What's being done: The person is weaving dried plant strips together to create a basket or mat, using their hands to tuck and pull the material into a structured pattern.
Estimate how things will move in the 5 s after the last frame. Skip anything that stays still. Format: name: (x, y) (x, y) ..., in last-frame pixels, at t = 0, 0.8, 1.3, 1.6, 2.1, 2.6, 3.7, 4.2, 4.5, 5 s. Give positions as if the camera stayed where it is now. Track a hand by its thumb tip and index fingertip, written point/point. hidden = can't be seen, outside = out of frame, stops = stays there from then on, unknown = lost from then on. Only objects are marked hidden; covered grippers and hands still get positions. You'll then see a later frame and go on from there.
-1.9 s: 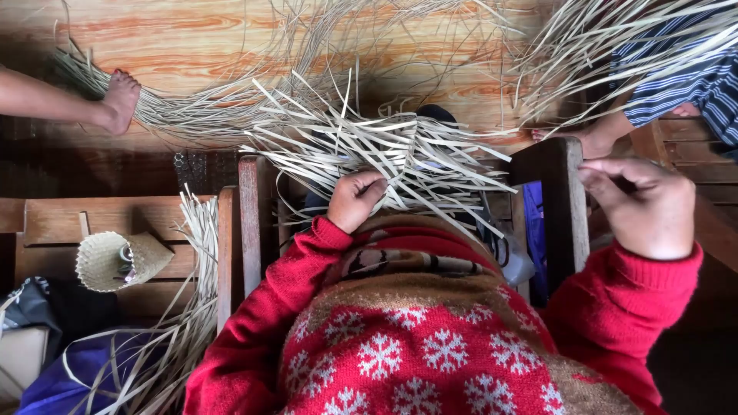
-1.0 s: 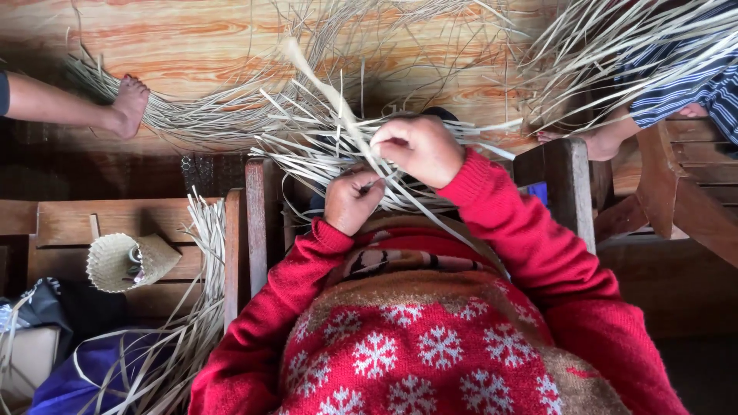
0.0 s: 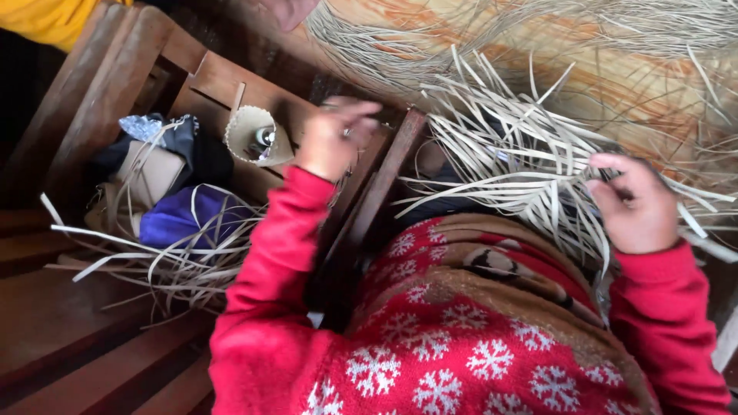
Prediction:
partly woven plant-strip piece: (553, 184) (556, 174) (561, 166) (565, 169) (561, 166) (558, 167) (573, 162) (572, 166) (569, 170) (560, 159)
bundle of dried plant strips: (225, 263) (225, 263) (225, 263) (225, 263) (225, 263) (225, 263) (318, 192) (312, 171) (305, 134) (275, 50)
single dried plant strip: hidden (281, 120) (281, 148) (288, 160) (277, 145) (286, 129) hidden hidden hidden hidden
left hand: (370, 123)/(377, 106) (286, 137)/(284, 134) (299, 168)/(306, 158) (294, 176)/(290, 175) (241, 163)/(236, 172) (271, 147)/(272, 152) (346, 194)/(321, 155) (330, 170)/(307, 144) (322, 144)/(310, 129) outside/(294, 8)
right hand: (594, 181)/(596, 160) (600, 192)/(601, 180) (576, 197)/(576, 186) (571, 200)/(567, 190) (569, 194)/(566, 185) (574, 175)/(567, 168) (558, 205)/(551, 192) (553, 208)/(545, 197) (555, 211)/(548, 202) (571, 183)/(565, 174)

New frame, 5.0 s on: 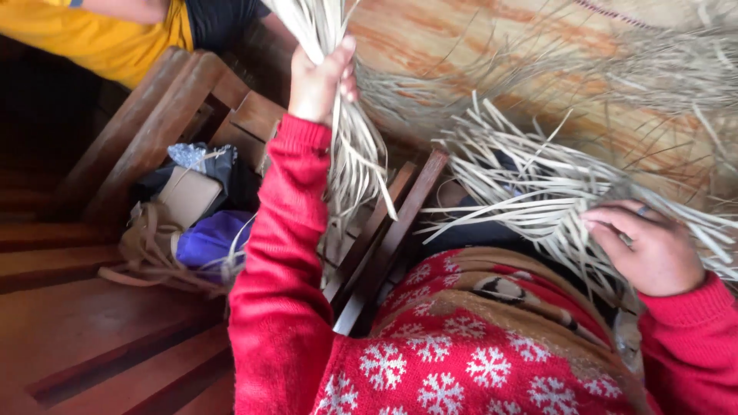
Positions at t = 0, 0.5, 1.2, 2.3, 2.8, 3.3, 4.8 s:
bundle of dried plant strips: (340, 98) outside outside outside outside outside outside
left hand: (353, 39)/(344, 62) outside outside outside outside outside (656, 3)/(657, 7)
right hand: (589, 224)/(583, 215) (639, 166)/(644, 142) outside outside outside outside outside

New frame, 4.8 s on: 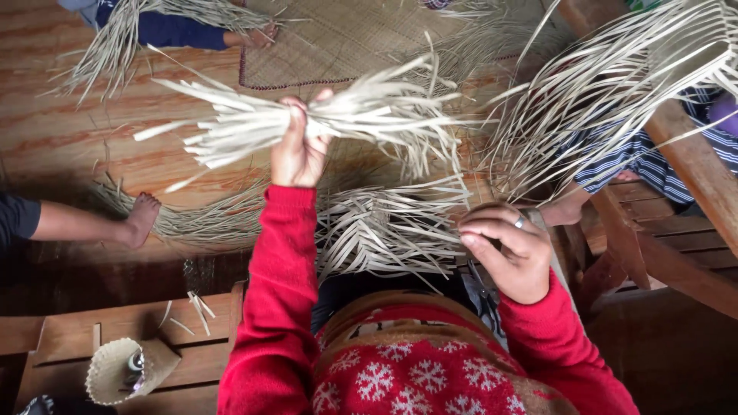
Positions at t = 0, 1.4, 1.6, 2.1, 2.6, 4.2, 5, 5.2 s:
partly woven plant-strip piece: (369, 221) (369, 221) (369, 221) (369, 221) (369, 221) (349, 217) stops
bundle of dried plant strips: (329, 118) (343, 127) (259, 90) (191, 108) (364, 166) (526, 157) (506, 273) (506, 271)
single dried plant strip: (461, 184) (433, 164) (487, 118) (488, 128) (418, 103) (261, 210) (278, 215) (276, 217)
left hand: (297, 108)/(300, 109) (332, 110)/(331, 106) (226, 67)/(245, 76) (169, 86)/(186, 77) (391, 154)/(384, 143) (290, 201)/(249, 187) (285, 219)/(250, 205) (282, 223)/(248, 208)
right hand: (461, 235)/(459, 232) (443, 169)/(444, 172) (525, 137)/(514, 135) (507, 156)/(506, 140) (381, 193)/(379, 148) (548, 150)/(537, 160) (524, 324)/(527, 321) (506, 311)/(510, 300)

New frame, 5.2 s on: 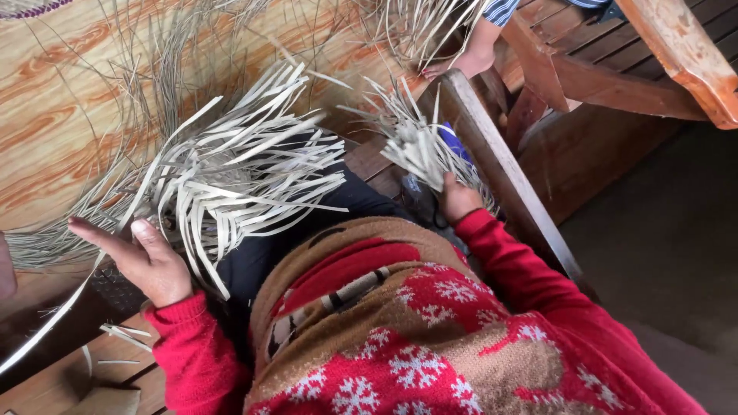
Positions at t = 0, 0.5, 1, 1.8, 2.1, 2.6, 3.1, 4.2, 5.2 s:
partly woven plant-strip piece: (221, 184) (219, 186) (210, 193) (73, 294) (194, 213) (128, 290) (49, 348) outside (91, 282)
bundle of dried plant strips: (432, 159) (426, 157) (419, 153) (413, 153) stops
single dried plant strip: (125, 219) (122, 230) (89, 281) (135, 239) (199, 178) (209, 184) (265, 197) (215, 148) hidden
left hand: (137, 224)/(72, 226) (138, 230)/(72, 233) (120, 253)/(54, 247) (140, 187)/(147, 179) (254, 174)/(259, 176) (240, 235)/(227, 238) (247, 215)/(249, 212) (116, 251)/(136, 268) (36, 278)/(53, 271)
right hand: (444, 194)/(444, 181) (412, 183)/(417, 173) (408, 208)/(404, 185) (244, 135)/(230, 133) (337, 87)/(288, 81) (269, 174)/(264, 175) (290, 177)/(287, 186) (305, 73)/(312, 83) (248, 163)/(240, 170)

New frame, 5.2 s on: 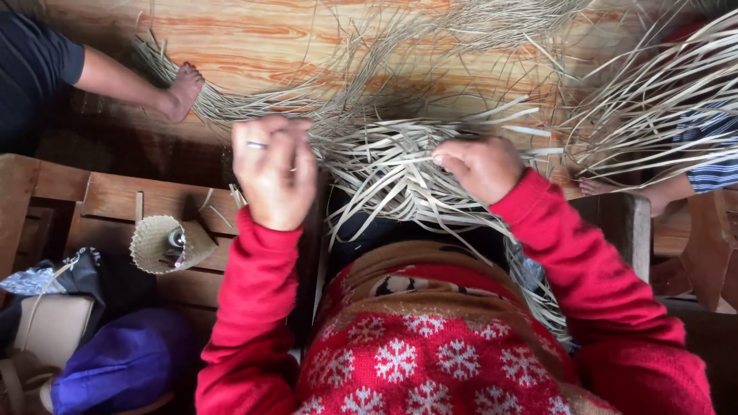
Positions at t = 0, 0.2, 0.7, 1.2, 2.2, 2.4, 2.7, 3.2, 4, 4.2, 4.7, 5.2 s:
partly woven plant-strip piece: (409, 167) (405, 171) (410, 164) (420, 171) (440, 161) (438, 169) (441, 178) (419, 185) (422, 179) (428, 182) (425, 184) (425, 173)
left hand: (299, 135)/(310, 138) (371, 150)/(379, 146) (315, 152)/(326, 151) (395, 168)/(401, 164) (442, 179)/(436, 178) (426, 179)/(422, 174) (427, 183)/(418, 191) (417, 193)/(402, 198) (425, 187)/(422, 185) (418, 181)/(414, 182) (408, 185)/(406, 188) (414, 190)/(400, 192)
right hand: (443, 156)/(434, 156) (428, 163)/(425, 162) (462, 132)/(458, 133) (440, 198)/(433, 195) (428, 207)/(426, 209) (446, 220)/(440, 224) (481, 245)/(479, 242) (426, 183)/(432, 171) (426, 184)/(425, 179) (476, 167)/(471, 166) (474, 157)/(468, 150) (449, 168)/(445, 169)

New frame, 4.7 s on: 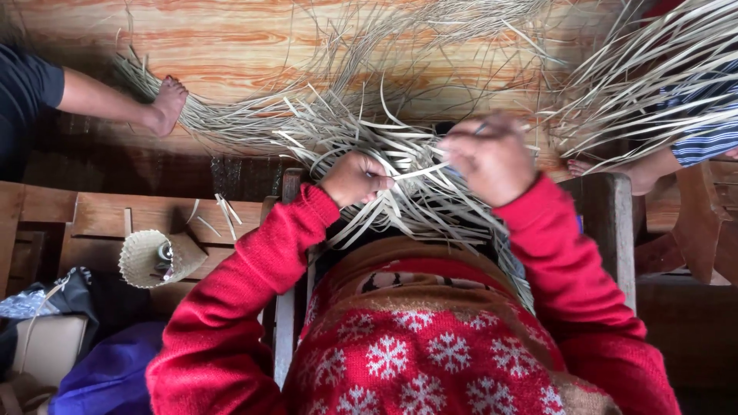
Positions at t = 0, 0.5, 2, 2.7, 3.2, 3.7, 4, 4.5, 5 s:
partly woven plant-strip piece: (406, 182) (402, 171) (391, 168) (401, 170) (408, 172) (403, 177) stops
left hand: (390, 184)/(388, 187) (389, 190)/(377, 192) (228, 109)/(219, 115) (396, 149)/(406, 148) (407, 153)/(407, 160) (405, 188)/(406, 185) (406, 194)/(406, 192) (405, 197)/(403, 189) (407, 202)/(408, 195)
right hand: (451, 151)/(444, 145) (427, 165)/(423, 166) (417, 141)/(416, 148) (414, 149)/(411, 146) (419, 153)/(411, 154) (409, 169)/(411, 174) (407, 173)/(411, 176) (413, 182)/(420, 187) (401, 184)/(406, 187)

